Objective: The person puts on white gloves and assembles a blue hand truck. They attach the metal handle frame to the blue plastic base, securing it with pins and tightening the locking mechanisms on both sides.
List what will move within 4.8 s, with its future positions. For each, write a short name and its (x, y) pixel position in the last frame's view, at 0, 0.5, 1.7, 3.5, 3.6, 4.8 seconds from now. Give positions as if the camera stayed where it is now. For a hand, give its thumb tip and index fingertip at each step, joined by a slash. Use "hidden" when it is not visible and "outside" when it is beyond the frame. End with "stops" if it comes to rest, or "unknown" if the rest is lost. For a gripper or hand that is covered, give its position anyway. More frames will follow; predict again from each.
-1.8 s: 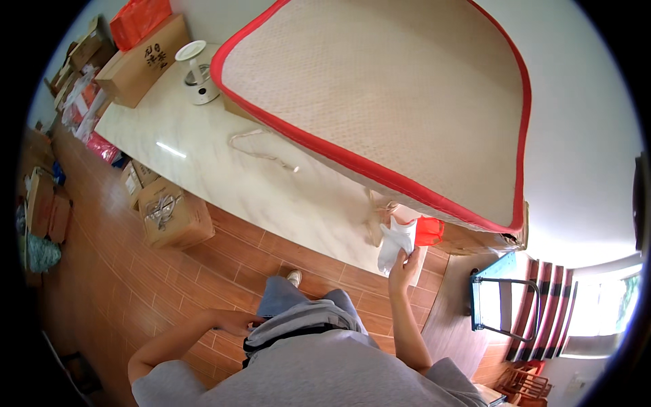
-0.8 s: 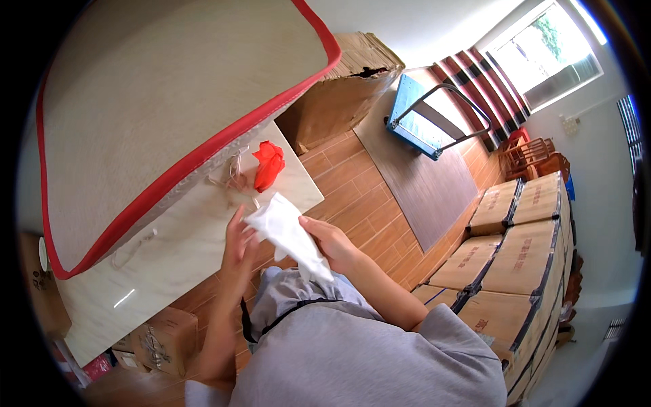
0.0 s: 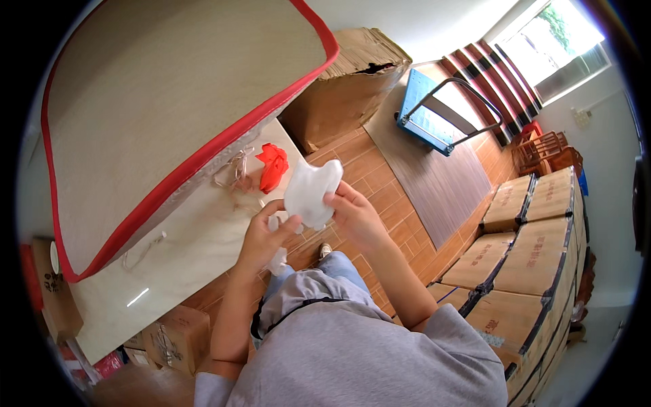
white fabric glove: (310, 193) (249, 237) (286, 238) (329, 208) (328, 207) hidden
white fabric glove: hidden (287, 246) (283, 283) (301, 266) (298, 267) (283, 213)
left hand: (295, 216)/(295, 207) (243, 220)/(241, 227) (278, 244)/(281, 251) (353, 264)/(347, 263) (353, 264)/(346, 263) (230, 179)/(257, 175)
right hand: (327, 194)/(316, 183) (286, 280)/(284, 273) (291, 245)/(291, 225) (317, 179)/(310, 162) (318, 173)/(308, 160) (294, 186)/(291, 192)

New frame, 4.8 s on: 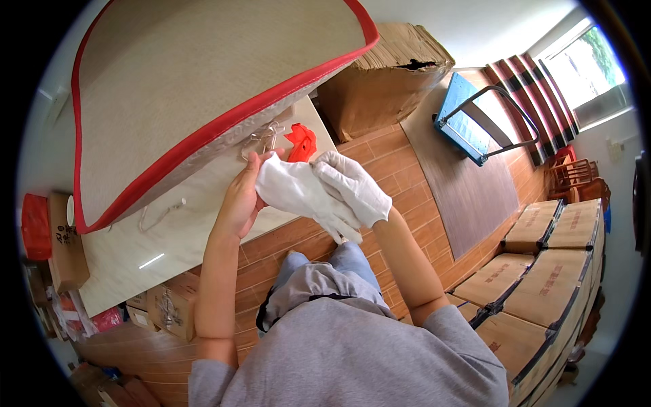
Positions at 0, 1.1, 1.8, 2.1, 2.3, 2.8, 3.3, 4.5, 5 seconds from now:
white fabric glove: (302, 193) (294, 202) (342, 157) (332, 145) (330, 145) (325, 162) (312, 192) (277, 208) hidden
left hand: (253, 151)/(282, 152) (290, 194)/(293, 183) (314, 137)/(326, 145) (319, 129)/(329, 139) (315, 127)/(325, 139) (299, 131)/(309, 152) (309, 177)/(307, 180) (290, 197)/(294, 182) (284, 201)/(281, 196)
right hand: (317, 167)/(313, 173) (309, 190)/(309, 194) (356, 113)/(358, 128) (367, 106)/(365, 115) (363, 109)/(363, 113) (334, 163)/(333, 167) (339, 149)/(337, 173) (287, 252)/(293, 248) (295, 260)/(301, 256)

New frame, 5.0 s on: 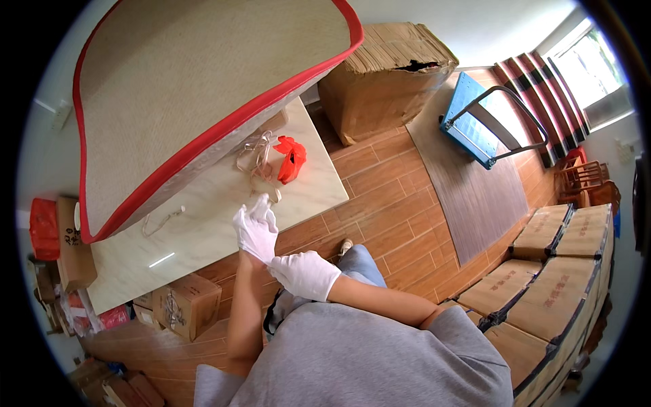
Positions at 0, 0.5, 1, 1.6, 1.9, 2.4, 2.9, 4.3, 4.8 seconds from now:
left hand: (273, 213)/(270, 207) (291, 227)/(293, 216) (277, 199)/(265, 188) (275, 182)/(288, 172) (283, 166)/(275, 166) (268, 171)/(273, 173) (290, 192)/(290, 197) (280, 194)/(277, 194) (269, 198)/(266, 196)
right hand: (277, 273)/(285, 269) (304, 263)/(308, 258) (317, 262)/(321, 259) (315, 278)/(316, 272) (321, 196)/(321, 194) (317, 151)/(321, 151) (297, 170)/(295, 170) (305, 170)/(306, 166) (297, 180)/(299, 175)

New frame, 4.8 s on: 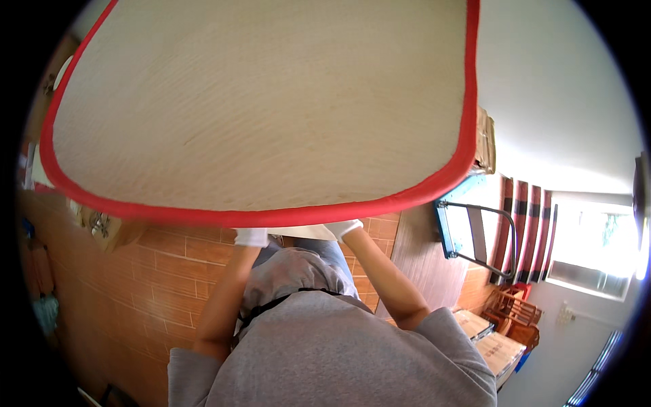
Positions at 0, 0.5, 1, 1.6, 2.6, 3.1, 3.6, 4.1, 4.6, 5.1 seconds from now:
blue hand truck with metal handle: (464, 218) (464, 218) (464, 218) (464, 218) (469, 218) (454, 229) stops
black bolt: hidden (373, 242) (464, 267) (491, 229) (444, 201) (424, 219) hidden hidden hidden hidden
small dark nut: hidden (377, 249) (473, 290) (499, 271) hidden hidden hidden hidden hidden hidden
left hand: (269, 197)/(266, 192) (375, 229)/(377, 223) (462, 261)/(463, 257) (488, 226)/(489, 232) (444, 200)/(443, 200) (423, 216)/(423, 216) (427, 226)/(426, 227) stops
right hand: (309, 201)/(312, 195) (383, 251)/(370, 245) (473, 292)/(470, 285) (503, 266)/(501, 263) (504, 262)/(502, 264) (480, 282)/(479, 282) (455, 240)/(452, 242) (456, 235)/(452, 236) stops

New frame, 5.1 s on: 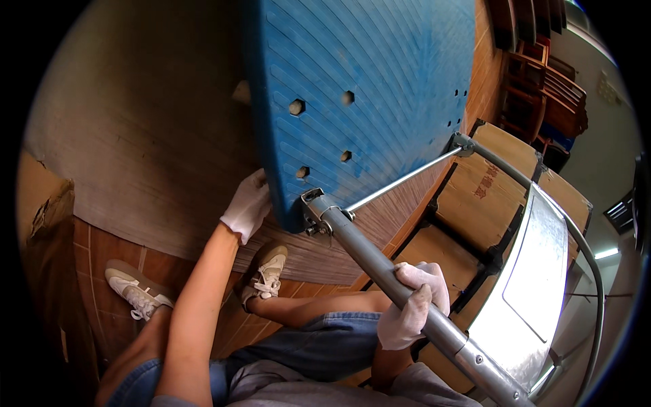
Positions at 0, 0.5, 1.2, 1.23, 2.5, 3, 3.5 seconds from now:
blue hand truck with metal handle: (366, 107) (369, 108) (363, 96) (365, 96) (501, 125) (496, 115) (414, 51)
left hand: (279, 174)/(285, 167) (280, 170)/(287, 165) (228, 124)/(257, 122) (225, 120)/(256, 118) (553, 217)/(544, 213) (543, 231)/(540, 201) (483, 170)/(425, 135)
right hand: (417, 287)/(402, 271) (418, 285)/(402, 269) (478, 356)/(461, 317) (483, 362)/(473, 319) (571, 223)/(562, 226) (573, 236)/(562, 235) (573, 286)/(556, 278)

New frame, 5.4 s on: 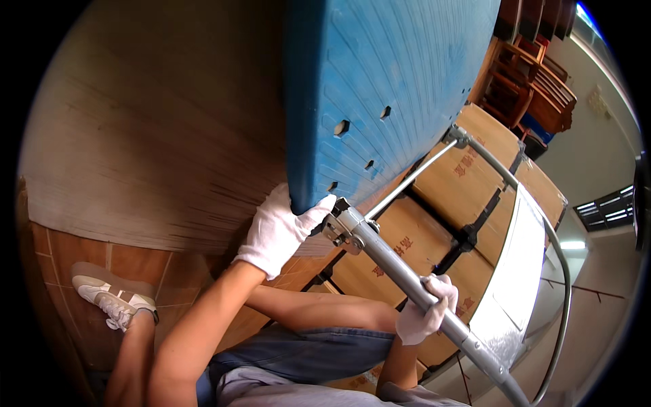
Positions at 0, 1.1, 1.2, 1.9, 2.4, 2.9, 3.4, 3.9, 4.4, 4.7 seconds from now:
blue hand truck with metal handle: (381, 102) (377, 152) (377, 153) (383, 146) (384, 141) (382, 148) stops
small dark nut: hidden hidden (369, 294) (384, 247) (394, 210) (382, 207) (394, 212) hidden hidden hidden
left hand: (334, 201)/(315, 196) (359, 215)/(347, 209) (358, 214)/(347, 209) (360, 215)/(348, 208) (361, 214)/(351, 205) (363, 215)/(353, 208) (362, 216)/(352, 210) stops
right hand: (440, 300)/(428, 287) (383, 287)/(377, 281) (373, 292)/(366, 285) (404, 225)/(403, 215) (393, 216)/(389, 209) (384, 212)/(386, 208) (392, 217)/(398, 213) (422, 251)/(425, 244) stops

